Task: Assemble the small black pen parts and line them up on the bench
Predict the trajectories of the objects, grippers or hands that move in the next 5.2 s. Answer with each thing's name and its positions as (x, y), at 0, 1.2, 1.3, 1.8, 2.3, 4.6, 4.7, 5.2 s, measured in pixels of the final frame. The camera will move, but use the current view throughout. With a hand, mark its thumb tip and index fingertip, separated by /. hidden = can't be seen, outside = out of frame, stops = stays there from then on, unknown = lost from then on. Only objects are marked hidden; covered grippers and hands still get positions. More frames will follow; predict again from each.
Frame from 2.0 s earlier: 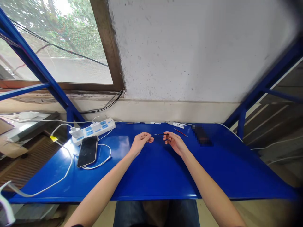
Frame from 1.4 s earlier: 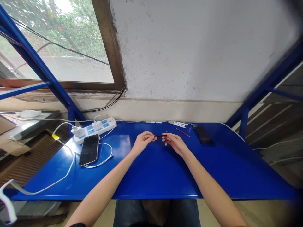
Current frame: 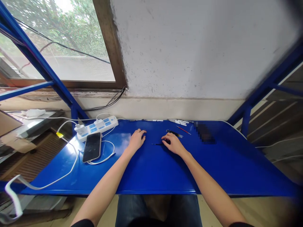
black pen refill: hidden (170, 135) (168, 134) (165, 133) (163, 132) (161, 143) stops
left hand: (144, 136)/(146, 133) (151, 136)/(152, 137) (153, 136)/(153, 137) (154, 133)/(153, 135) (154, 133)/(153, 135) (144, 133)/(146, 133) stops
right hand: (163, 141)/(161, 140) (172, 137)/(171, 138) (170, 136)/(170, 137) (168, 133)/(168, 134) (170, 131)/(167, 132) (190, 146)/(182, 150) (176, 126)/(171, 127) (177, 134)/(173, 132)

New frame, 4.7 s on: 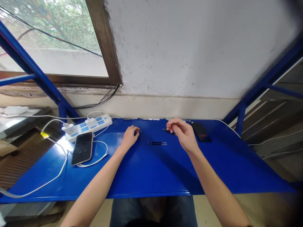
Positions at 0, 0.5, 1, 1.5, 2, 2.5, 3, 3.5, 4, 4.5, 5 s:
black pen refill: hidden hidden (170, 132) (169, 132) (164, 131) (163, 129) (160, 131) (159, 132) (157, 136) (157, 140) (159, 138)
left hand: (138, 132)/(140, 132) (139, 134)/(142, 132) (139, 134)/(142, 133) (142, 133)/(143, 135) (148, 132)/(147, 131) (147, 130)/(147, 137) (152, 132)/(150, 132) (153, 133)/(151, 132) (153, 135)/(153, 138) (154, 140)/(154, 142) (139, 133)/(141, 131)
right hand: (173, 126)/(168, 127) (173, 133)/(170, 132) (172, 134)/(170, 134) (171, 133)/(170, 135) (166, 131)/(165, 133) (169, 129)/(166, 129) (169, 130)/(164, 130) (167, 131)/(163, 131) (161, 137)/(159, 137) (162, 140)/(158, 141) (163, 139)/(160, 140)

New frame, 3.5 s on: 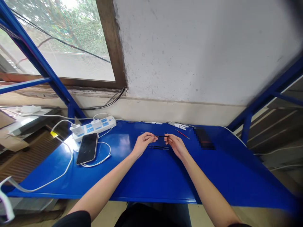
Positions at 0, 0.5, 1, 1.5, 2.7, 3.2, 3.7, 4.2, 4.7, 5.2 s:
black pen refill: (161, 137) (159, 141) (159, 144) (161, 142) (159, 146) stops
black pen refill: hidden hidden hidden hidden (172, 136) (171, 137) (169, 139) (164, 142) (161, 142) (162, 136)
left hand: (156, 137)/(153, 136) (155, 139)/(155, 142) (156, 143)/(157, 145) (141, 136)/(144, 133) (149, 139)/(150, 138) (150, 139)/(152, 139) (152, 139)/(153, 138) (151, 139)/(152, 140) (151, 138)/(151, 137) (151, 135)/(152, 136)
right hand: (170, 136)/(165, 135) (164, 141)/(161, 141) (164, 145)/(160, 145) (165, 143)/(162, 144) (173, 139)/(172, 136) (173, 140)/(173, 137) (171, 140)/(171, 142) (166, 144)/(166, 144) (167, 140)/(168, 142) (169, 136)/(167, 136)

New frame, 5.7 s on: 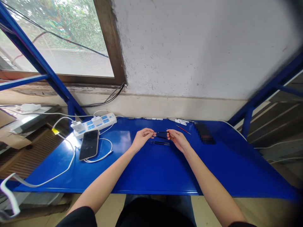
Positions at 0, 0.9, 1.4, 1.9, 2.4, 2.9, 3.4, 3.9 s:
black pen refill: (162, 137) (162, 137) (162, 137) (162, 137) (175, 133) (166, 130) (162, 130) (161, 131)
left hand: (154, 133)/(154, 132) (154, 136)/(155, 138) (143, 131)/(146, 128) (143, 132)/(144, 134) (148, 131)/(148, 132) (150, 130)/(150, 133) (151, 130)/(151, 132) (152, 131)/(151, 130)
right hand: (170, 131)/(167, 131) (164, 140)/(161, 139) (164, 140)/(161, 141) (169, 135)/(167, 134) (178, 134)/(177, 135) (171, 131)/(171, 132) (170, 131)/(168, 129) (169, 131)/(166, 130)

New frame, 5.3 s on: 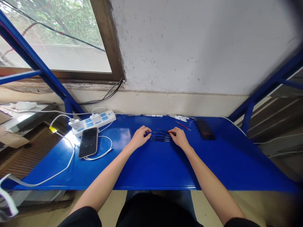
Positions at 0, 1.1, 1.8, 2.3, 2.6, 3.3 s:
left hand: (150, 133)/(152, 133) (152, 135)/(155, 133) (159, 143)/(159, 132) (158, 143)/(159, 132) (153, 139)/(154, 128) (142, 133)/(143, 125)
right hand: (171, 133)/(167, 133) (165, 136)/(162, 134) (162, 137)/(159, 132) (158, 141)/(158, 131) (159, 139)/(161, 129) (167, 133)/(170, 126)

